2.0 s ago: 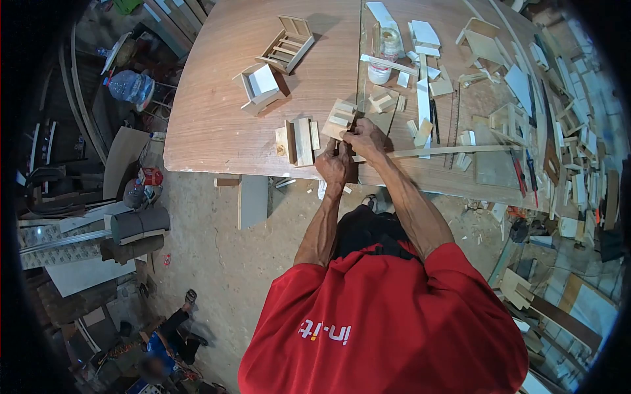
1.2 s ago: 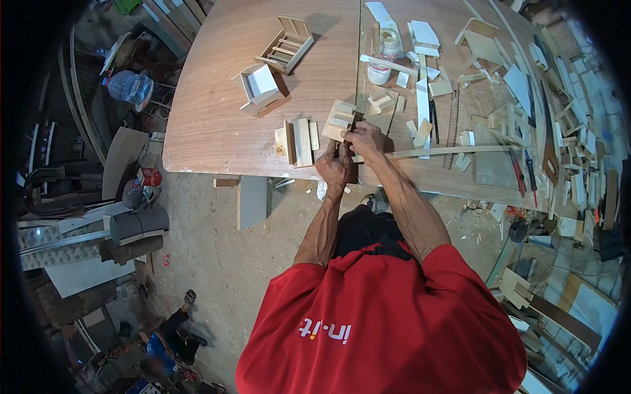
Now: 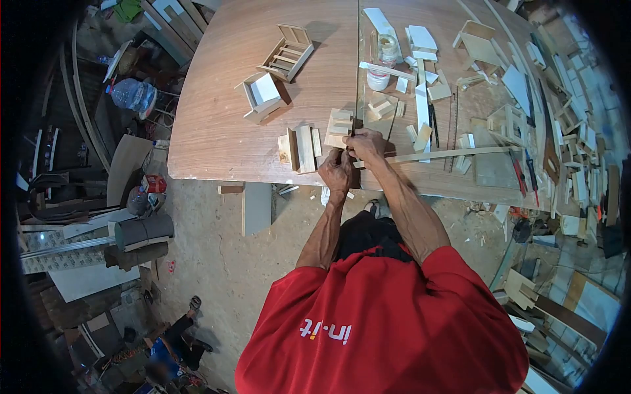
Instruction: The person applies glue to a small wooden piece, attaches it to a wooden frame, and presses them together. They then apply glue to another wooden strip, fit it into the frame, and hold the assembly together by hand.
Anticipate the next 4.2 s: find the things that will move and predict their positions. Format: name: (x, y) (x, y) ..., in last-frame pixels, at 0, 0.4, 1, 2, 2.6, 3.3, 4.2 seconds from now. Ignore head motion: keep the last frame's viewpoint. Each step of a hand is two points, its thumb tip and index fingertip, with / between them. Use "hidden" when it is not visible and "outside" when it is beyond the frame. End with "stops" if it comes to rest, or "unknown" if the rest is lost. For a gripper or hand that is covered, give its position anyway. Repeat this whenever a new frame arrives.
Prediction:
left hand: (344, 151)/(342, 148) (345, 151)/(343, 149) (347, 156)/(341, 150) (333, 139)/(330, 133) (341, 139)/(336, 128) stops
right hand: (343, 138)/(348, 134) (343, 138)/(350, 135) (346, 134)/(352, 130) (349, 151)/(349, 145) stops

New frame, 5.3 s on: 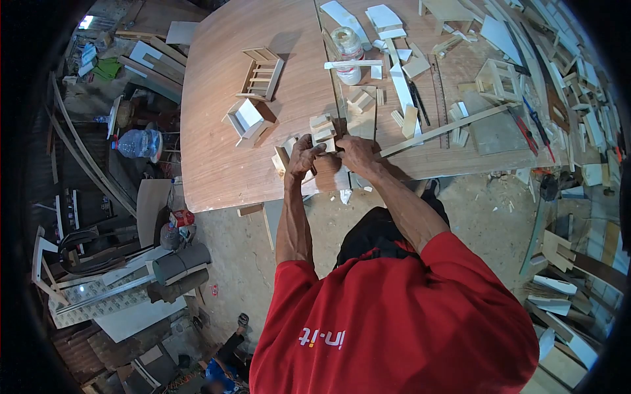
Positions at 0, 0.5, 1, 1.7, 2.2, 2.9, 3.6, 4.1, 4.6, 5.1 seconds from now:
left hand: (325, 145)/(323, 138) (325, 144)/(324, 141) (325, 145)/(323, 138) (326, 143)/(305, 130) (299, 148)/(276, 140) (463, 115)/(458, 94) (501, 104)/(484, 80) (505, 104)/(486, 76) (508, 105)/(488, 77) (498, 90)/(484, 74)
right hand: (343, 153)/(341, 151) (344, 153)/(341, 152) (339, 153)/(341, 150) (356, 142)/(354, 133) (415, 150)/(408, 145) (501, 144)/(501, 140) (531, 115)/(525, 117) (530, 106)/(525, 115) (530, 100)/(524, 95) (525, 94)/(520, 87)

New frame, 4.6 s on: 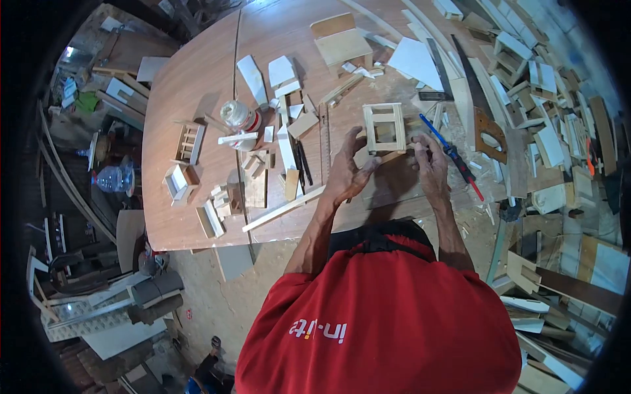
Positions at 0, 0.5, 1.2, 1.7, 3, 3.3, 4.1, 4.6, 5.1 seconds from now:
left hand: (379, 161)/(359, 129) (368, 144)/(357, 125) (373, 142)/(363, 124) (370, 140)/(361, 124) (374, 156)/(363, 127) (375, 156)/(363, 127) (384, 162)/(367, 141) (407, 138)/(368, 99) (393, 133)/(353, 96)
right hand: (419, 144)/(417, 136) (413, 137)/(414, 127) (411, 140)/(408, 127) (409, 139)/(408, 128) (400, 152)/(407, 126) (406, 149)/(406, 128) (411, 145)/(408, 139) (425, 138)/(411, 140) (429, 142)/(418, 144)

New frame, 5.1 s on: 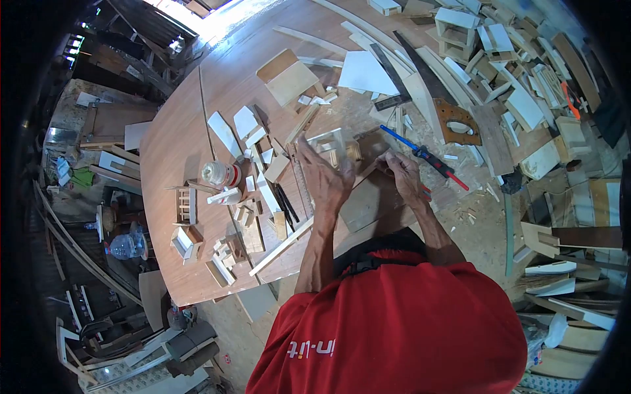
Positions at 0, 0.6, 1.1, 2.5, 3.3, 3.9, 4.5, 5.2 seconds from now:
open wooden box frame: (333, 150) (345, 144) (355, 142) (351, 143) (349, 139) (329, 133) (328, 127) (332, 125)
left hand: (349, 159)/(301, 137) (311, 152)/(310, 144) (316, 154)/(334, 146) (316, 161)/(342, 147) (347, 171)/(325, 150) (349, 151)/(311, 140) (354, 147)/(311, 138) (347, 162)/(320, 138)
right hand: (389, 154)/(380, 159) (387, 143)/(382, 137) (389, 145)/(391, 120) (369, 165)/(385, 123) (369, 138)/(367, 132) (359, 134)/(362, 128) (356, 141)/(351, 132) (366, 137)/(360, 128)

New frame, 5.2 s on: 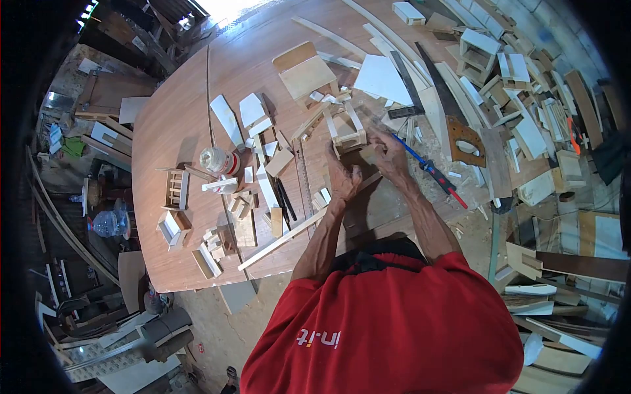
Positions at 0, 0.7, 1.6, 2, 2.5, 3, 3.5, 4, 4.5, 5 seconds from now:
long thin wooden strip: (314, 218) (325, 213) (328, 211) (325, 214) (317, 215) (302, 216) (298, 215) (284, 202) (278, 206) (280, 209)
short dark pencil: hidden hidden (404, 163) (403, 165) (400, 165) (381, 153) (375, 164) (385, 152) (374, 139) (375, 137)
left hand: (356, 166)/(331, 138) (363, 182)/(355, 168) (358, 182)/(358, 177) (361, 184)/(356, 180) (356, 190)/(351, 184) (340, 191)/(332, 189) (337, 186)/(333, 185) (328, 179)/(327, 174) (334, 185)/(329, 177) (331, 190)/(332, 185)
right hand: (378, 144)/(372, 134) (406, 184)/(413, 175) (393, 158)/(395, 144) (391, 160)/(394, 151) (391, 157)/(388, 162) (378, 153)/(377, 143) (365, 168)/(364, 164) (380, 150)/(381, 154) (369, 143)/(365, 134) (368, 141)/(370, 136)

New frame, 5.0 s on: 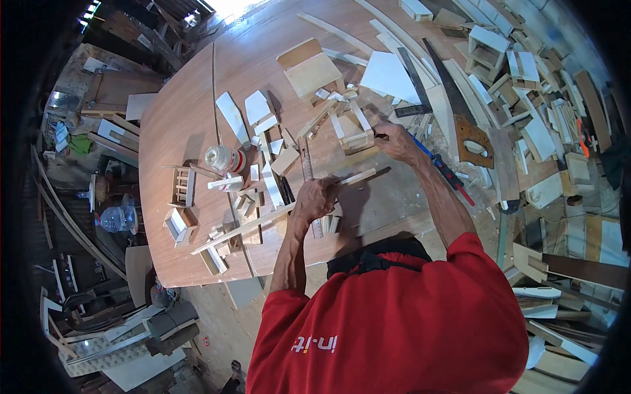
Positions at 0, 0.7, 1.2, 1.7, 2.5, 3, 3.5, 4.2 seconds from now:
open wooden box frame: (351, 127) (382, 162) (389, 167) stops
long thin wooden strip: (283, 210) (298, 234) (315, 231) (316, 227) (318, 225) (317, 222) (316, 224) (323, 229)
short dark pencil: (381, 136) (413, 176) (419, 178) (421, 185) (419, 182) (419, 182) (445, 165) hidden
left hand: (336, 190)/(337, 184) (348, 214)/(351, 207) (366, 209)/(368, 202) (367, 203)/(367, 195) (368, 203)/(370, 192) (369, 202)/(373, 191) (371, 202)/(375, 190) (372, 211)/(377, 201)
right hand: (374, 141)/(376, 135) (402, 181)/(400, 172) (412, 185)/(411, 174) (416, 190)/(413, 178) (414, 183)/(412, 174) (414, 183)/(412, 175) (445, 160)/(446, 161) (463, 164)/(464, 161)

